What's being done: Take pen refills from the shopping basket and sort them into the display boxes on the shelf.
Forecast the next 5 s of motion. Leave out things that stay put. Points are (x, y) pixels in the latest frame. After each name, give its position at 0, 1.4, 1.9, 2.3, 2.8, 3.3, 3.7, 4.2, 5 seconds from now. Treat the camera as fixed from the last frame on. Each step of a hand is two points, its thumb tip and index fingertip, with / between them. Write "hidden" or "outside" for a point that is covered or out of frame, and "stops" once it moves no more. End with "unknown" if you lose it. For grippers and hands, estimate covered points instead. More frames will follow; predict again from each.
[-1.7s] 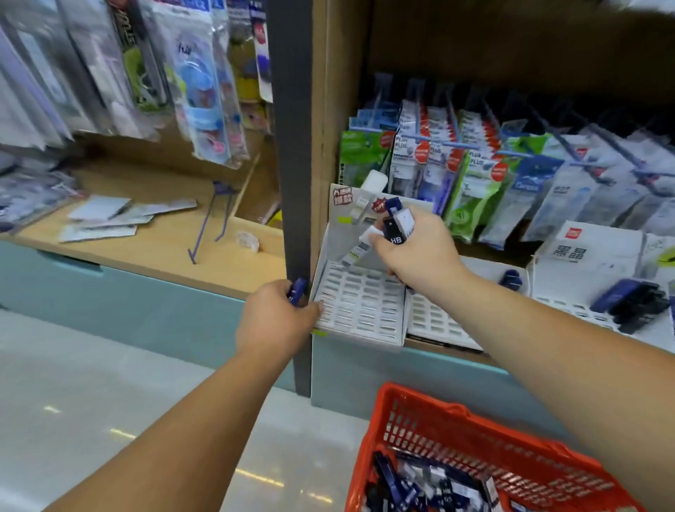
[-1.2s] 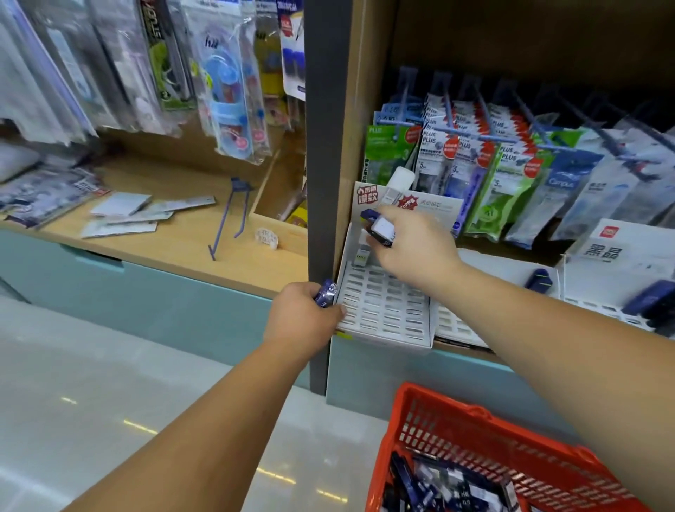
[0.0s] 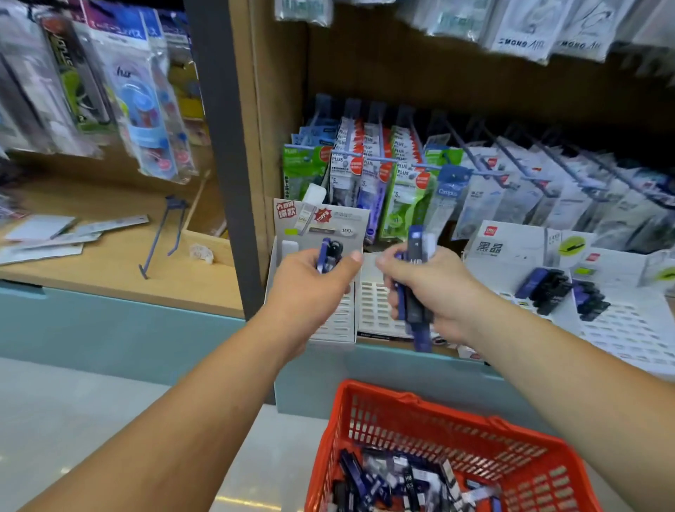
translucent white refill case: (429, 245) (343, 290) (368, 267) (417, 275) (462, 304) (496, 314) (523, 320) (570, 322) (530, 282)
black refill case with green stripe: (334, 252) (305, 250) (342, 270) (398, 287) (441, 304) (486, 321) (507, 323) hidden hidden
navy refill case: (324, 254) (292, 253) (331, 271) (390, 287) (450, 314) (478, 319) (498, 321) (523, 304) (503, 292)
bunch of blue and black refill cases: (416, 287) (391, 298) (418, 293) (488, 316) (501, 314) (552, 325) (585, 335) (648, 330) (584, 263)
left hand: (355, 251)/(347, 277) (329, 252)/(324, 262) (359, 286)/(358, 291) (425, 302)/(409, 308) (491, 317)/(474, 342) (520, 347)/(493, 351) (549, 342)/(527, 358) (542, 321)/(544, 334) (520, 296)/(523, 305)
right hand: (375, 260)/(383, 260) (346, 282)/(351, 276) (386, 250)/(386, 262) (455, 289)/(456, 283) (489, 266)/(493, 299) (514, 287)/(511, 292) (541, 309)/(540, 308) (607, 301)/(615, 303) (558, 265)/(560, 261)

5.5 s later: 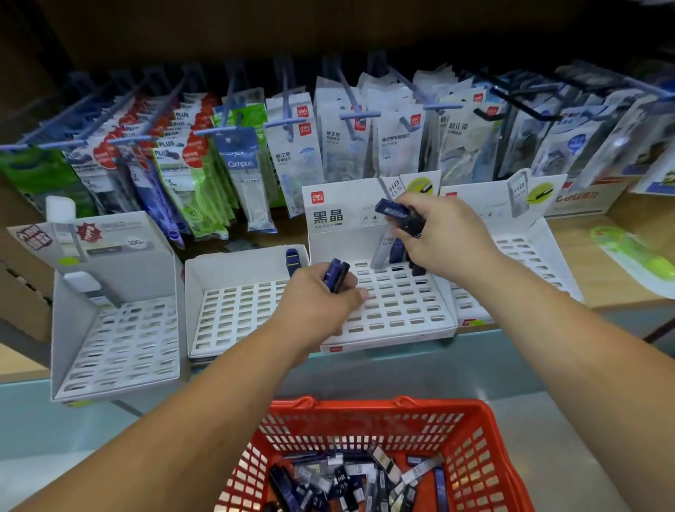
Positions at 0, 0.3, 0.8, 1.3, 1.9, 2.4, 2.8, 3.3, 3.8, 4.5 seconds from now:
black refill case with green stripe: (343, 276) (351, 278) (342, 267) (349, 262) (353, 261) (273, 259) (204, 265) (201, 275) (197, 285) hidden
navy refill case: (332, 274) (333, 276) (319, 274) (321, 271) (333, 270) (214, 278) (85, 295) (72, 329) (86, 316) (171, 282)
bunch of blue and black refill cases: (405, 220) (401, 222) (392, 224) (400, 223) (401, 225) (337, 257) (228, 226) (211, 252) (200, 260) (296, 245)
left hand: (366, 289)/(356, 287) (371, 288)/(365, 286) (355, 277)/(350, 282) (351, 275)/(354, 280) (349, 277)/(358, 276) (258, 279)/(274, 279) (158, 285)/(153, 305) (151, 302)/(152, 318) (150, 300)/(130, 275) (213, 269)/(202, 254)
right hand: (395, 231)/(389, 216) (394, 235)/(385, 223) (389, 239)/(379, 227) (395, 234)/(383, 222) (378, 233)/(381, 234) (284, 242)/(293, 232) (199, 236)/(204, 229) (196, 262)/(194, 250) (189, 272)/(183, 265) (245, 232)/(257, 225)

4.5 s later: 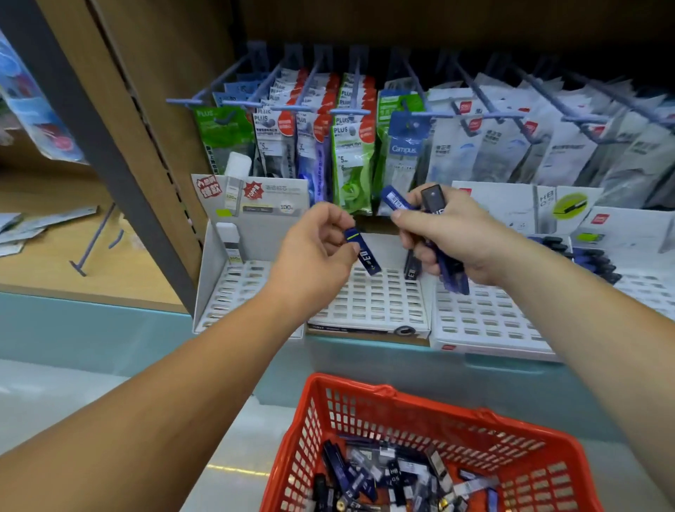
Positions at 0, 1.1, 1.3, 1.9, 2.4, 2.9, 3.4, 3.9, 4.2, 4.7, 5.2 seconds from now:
navy refill case: (362, 251) (435, 268) (431, 270) (431, 270) (431, 270) hidden hidden hidden hidden hidden hidden
bunch of blue and black refill cases: (440, 239) (506, 281) (503, 280) (502, 272) (459, 252) (440, 255) (476, 264) (469, 260) (462, 254) (474, 270) (484, 274)
navy refill case: (398, 202) (466, 247) (460, 252) (453, 254) (438, 279) (428, 273) (441, 262) (441, 262) (441, 262) (441, 262) hidden
navy refill case: hidden hidden hidden hidden hidden hidden hidden (440, 274) (435, 258) (405, 258) (427, 264)
left hand: (355, 245)/(353, 230) (418, 260)/(426, 254) (405, 259)/(426, 249) (409, 257)/(419, 267) (406, 311)/(396, 288) (402, 309)/(396, 286) (453, 288)/(448, 282) (455, 294)/(459, 299) (453, 289)/(449, 297) (408, 264)/(410, 296) (422, 277)/(430, 310)
right hand: (393, 216)/(402, 211) (452, 259)/(453, 248) (452, 261)/(453, 250) (454, 245)/(451, 240) (427, 268)/(432, 259) (416, 271)/(409, 252) (458, 188)/(453, 223) (446, 219)/(434, 234) (453, 235)/(425, 247) (461, 238)/(459, 243) (438, 250)/(446, 248)

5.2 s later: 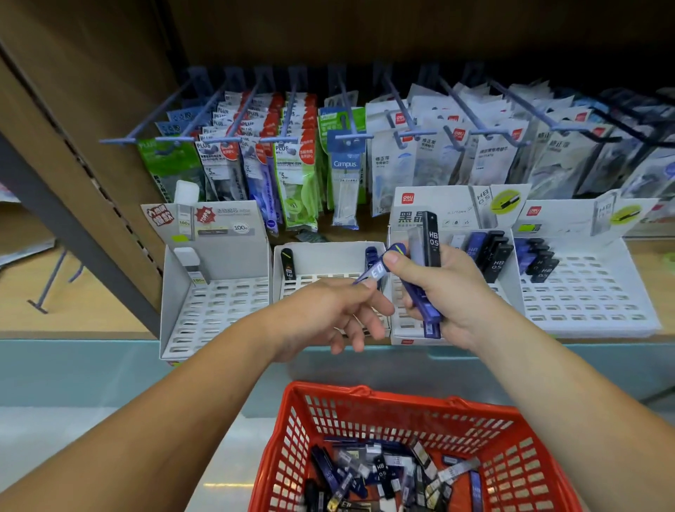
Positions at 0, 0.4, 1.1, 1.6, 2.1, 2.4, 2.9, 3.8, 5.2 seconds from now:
bunch of blue and black refill cases: (427, 274) (424, 271) (454, 291) (474, 284) (464, 288) (468, 300) (543, 322) (556, 318) (577, 319)
navy refill case: (378, 269) (379, 269) (376, 277) (374, 283) hidden hidden hidden (398, 268) (398, 268)
purple-blue HB refill case: hidden hidden (413, 302) (421, 283) (409, 274) (403, 269) (448, 256) (475, 255) hidden
black HB refill case: hidden hidden hidden hidden hidden hidden hidden (540, 304) (506, 271)
left hand: (372, 282)/(384, 312) (378, 285)/(379, 289) (378, 271)/(372, 261) (370, 285)/(372, 282) (395, 293)/(403, 272) (410, 277)/(401, 271) (442, 244)/(455, 233) (480, 245)/(485, 245) (513, 261)/(524, 259)
right hand: (384, 256)/(392, 253) (381, 266)/(390, 258) (419, 278)/(418, 264) (439, 268)/(446, 257) (428, 267)/(433, 263) (432, 267)/(429, 281) (520, 269)/(499, 296) (536, 278)/(537, 283) (567, 291)/(550, 289)

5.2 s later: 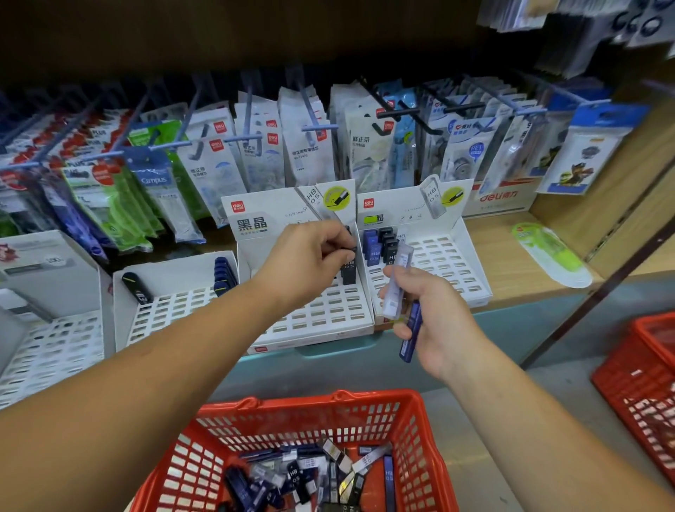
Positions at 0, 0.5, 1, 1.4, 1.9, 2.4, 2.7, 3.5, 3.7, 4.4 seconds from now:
translucent white refill case: (397, 281) (391, 270) (299, 244) (305, 251) (305, 258) stops
purple-blue HB refill case: (410, 331) (416, 334) (364, 318) (360, 310) (351, 283) (354, 280) (352, 278) (228, 301) (227, 293) (377, 252)
left hand: (346, 254)/(352, 251) (345, 249)/(354, 247) (279, 237)/(287, 251) (289, 241)/(289, 242) (297, 244)/(300, 235) (301, 242)/(306, 238) (296, 242)/(302, 237) (223, 292)/(221, 281) (215, 285)/(211, 271) (373, 249)/(376, 244)
right hand: (392, 275)/(381, 276) (384, 270)/(400, 275) (362, 300)/(349, 269) (352, 297)/(360, 265) (345, 282)/(351, 269) (350, 291)/(351, 277) (349, 287)/(350, 276) (254, 306)/(264, 305) (252, 299)/(260, 303) (392, 298)/(408, 289)

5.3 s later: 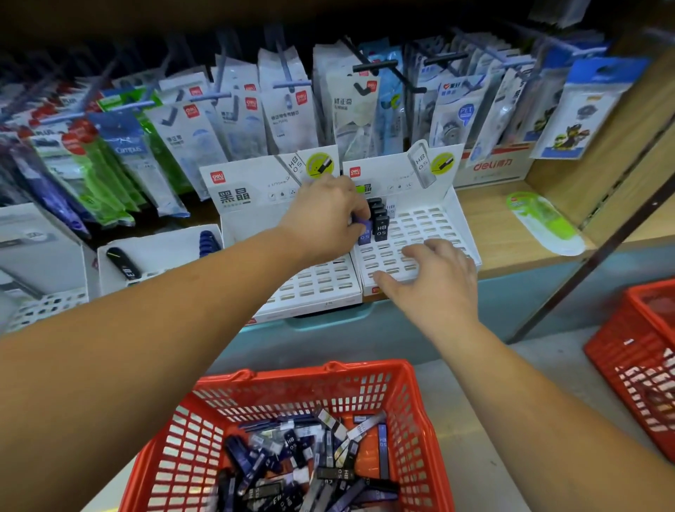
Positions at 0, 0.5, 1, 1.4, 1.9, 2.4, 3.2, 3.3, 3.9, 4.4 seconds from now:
handful of dark refill cases: hidden hidden hidden hidden (284, 498) (284, 497) (270, 476) (266, 470) (204, 435) (146, 356)
handful of pale refill cases: hidden hidden hidden (309, 491) (306, 467) (294, 457) (323, 453) (320, 453) (263, 393) (263, 345)
left hand: (359, 225)/(365, 220) (290, 416)/(296, 414) (263, 504)/(256, 471) outside/(257, 463) outside/(270, 469) outside/(275, 480) (266, 505)/(264, 485) (266, 495)/(263, 477) (219, 479)/(223, 454) (199, 370)/(180, 356)
right hand: (377, 271)/(404, 250) (357, 451)/(378, 444) outside/(319, 427) outside/(314, 451) (303, 505)/(316, 459) (280, 465)/(302, 457) (315, 465)/(305, 455) (310, 466)/(304, 457) (228, 400)/(245, 410) (219, 362)/(254, 365)

